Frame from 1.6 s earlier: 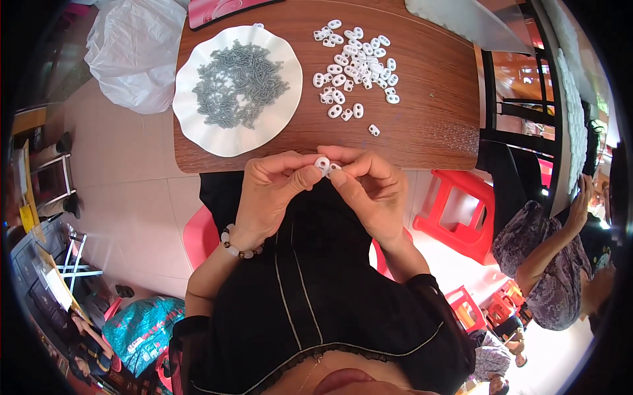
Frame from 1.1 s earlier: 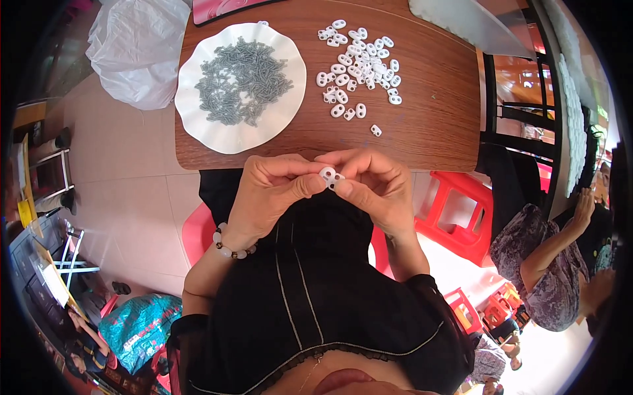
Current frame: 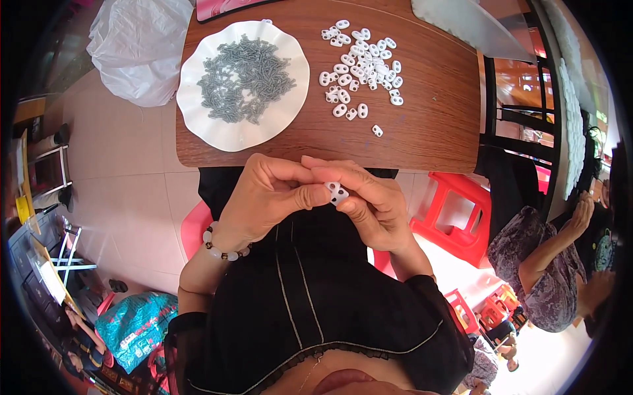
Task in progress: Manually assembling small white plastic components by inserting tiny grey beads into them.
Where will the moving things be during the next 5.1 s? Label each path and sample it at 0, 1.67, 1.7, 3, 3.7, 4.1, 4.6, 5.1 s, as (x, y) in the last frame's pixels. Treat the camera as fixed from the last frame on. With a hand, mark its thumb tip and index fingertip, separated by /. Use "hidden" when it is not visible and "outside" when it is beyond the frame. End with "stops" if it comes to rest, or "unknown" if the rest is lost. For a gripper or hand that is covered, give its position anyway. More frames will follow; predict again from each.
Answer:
white oval plastic cord-lock shell: (333, 190) (338, 195) (339, 191) (339, 164) (341, 153) hidden hidden hidden
left hand: (325, 196)/(329, 183) (337, 198)/(340, 200) (336, 192)/(340, 196) (332, 161)/(342, 171) (326, 147)/(340, 159) (309, 149)/(321, 163) (300, 157)/(310, 168) (307, 160)/(319, 170)
right hand: (337, 208)/(318, 171) (334, 199)/(323, 186) (336, 195)/(325, 182) (347, 168)/(328, 145) (352, 155)/(334, 139) (486, 11)/(482, 1) (424, 63)/(425, 63) (386, 88)/(389, 83)

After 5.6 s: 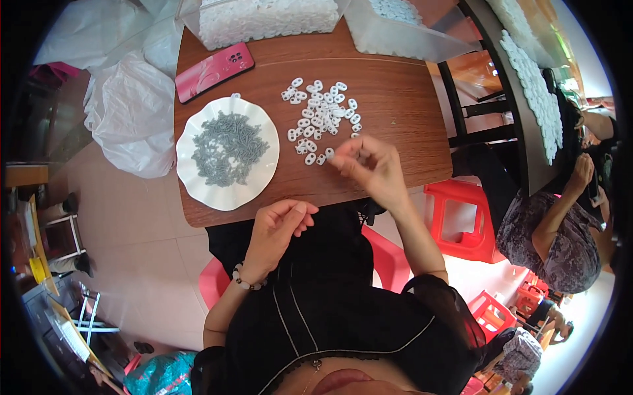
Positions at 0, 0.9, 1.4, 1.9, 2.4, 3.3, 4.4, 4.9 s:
small white plastic cord-lock insert: (330, 159) (319, 191) (312, 211) (320, 202) (317, 197) hidden hidden (248, 168)
left hand: (304, 206)/(316, 212) (306, 208)/(315, 212) (305, 210)/(314, 212) (227, 166)/(224, 158) (228, 158)/(224, 155) (223, 159)/(221, 160) (224, 154)/(229, 167) (228, 164)/(223, 165)
right hand: (336, 162)/(339, 159) (318, 208)/(316, 202) (318, 211)/(317, 203) (322, 202)/(327, 200) (318, 199)/(321, 194) (241, 159)/(239, 152) (238, 156)/(238, 162) (238, 156)/(238, 168)

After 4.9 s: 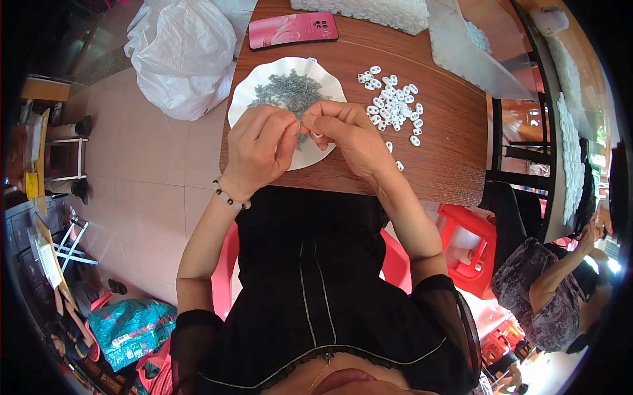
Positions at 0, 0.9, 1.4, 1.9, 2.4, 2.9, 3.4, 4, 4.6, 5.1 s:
small white plastic cord-lock insert: (316, 134) (319, 133) hidden hidden hidden hidden (361, 188) stops
tiny grey metal spring: (300, 122) (298, 122) (291, 120) (286, 103) (289, 121) (341, 180) (349, 180) (357, 187) (358, 192) (358, 192)
left hand: (294, 124)/(290, 123) (288, 126)/(286, 114) (289, 114)/(285, 122) (285, 105)/(282, 128) (287, 122)/(292, 141) (338, 174)/(338, 190) (345, 180)/(350, 184) (355, 188)/(357, 190) (353, 189)/(351, 190) (355, 190)/(350, 191)
right hand: (310, 119)/(305, 131) (310, 118)/(305, 129) (304, 130)/(302, 129) (313, 116)/(313, 112) (314, 113)/(316, 111) (347, 188)/(350, 183) (363, 190)/(358, 180) (364, 193)/(363, 189) stops

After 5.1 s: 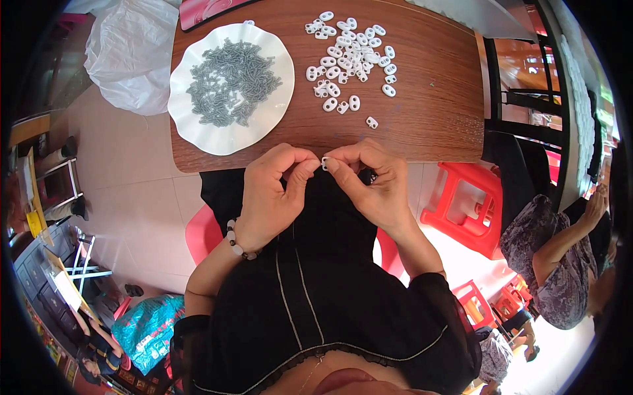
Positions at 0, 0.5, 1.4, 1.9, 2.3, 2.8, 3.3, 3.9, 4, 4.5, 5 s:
small white plastic cord-lock insert: (325, 163) (325, 164) (321, 166) (322, 160) (326, 158) (324, 159) (322, 159) (333, 142) (340, 130) (343, 142) (322, 166)
tiny grey metal spring: (320, 163) (319, 164) (316, 166) (316, 161) (319, 158) (318, 159) (316, 157) (316, 135) (316, 132) (324, 137) hidden
right hand: (332, 164)/(332, 159) (331, 165)/(330, 160) (326, 167)/(328, 163) (329, 162)/(326, 158) (333, 159)/(330, 156) (330, 161)/(329, 158) (328, 161)/(326, 157) (341, 144)/(337, 141) (346, 131)/(341, 130) (350, 141)/(343, 135) (335, 154)/(319, 154)

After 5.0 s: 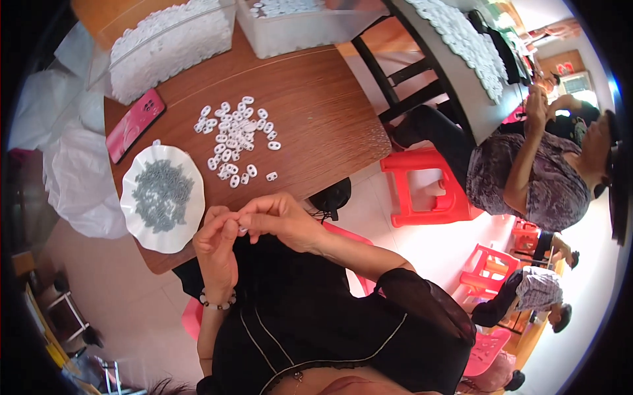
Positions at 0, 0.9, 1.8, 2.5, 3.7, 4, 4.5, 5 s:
small white plastic cord-lock insert: (242, 230) hidden hidden hidden (251, 219) (256, 218) (255, 225) (255, 225)
left hand: (235, 222)/(239, 217) (238, 234)/(236, 219) (239, 243)/(247, 243) (239, 231)/(249, 231) (241, 226)/(247, 221) (241, 228)/(247, 223) (245, 230)/(248, 227) (246, 231)/(248, 228)
right hand: (247, 218)/(237, 222) (246, 234)/(242, 228) (256, 245)/(250, 243) (256, 235)/(247, 229) (256, 220)/(255, 215) (260, 218)/(262, 218) (259, 224)/(263, 225) (259, 224)/(263, 224)

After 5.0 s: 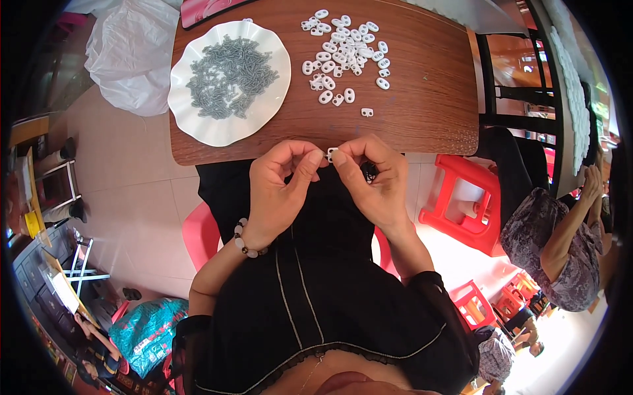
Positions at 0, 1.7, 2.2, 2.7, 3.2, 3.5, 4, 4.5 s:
right hand: (339, 155)/(341, 158) (340, 155)/(338, 159) (338, 159)/(335, 160) (334, 162)/(336, 161) (338, 159)/(339, 158) (335, 159)/(337, 158) (333, 160)/(333, 160) (331, 160)/(328, 160)

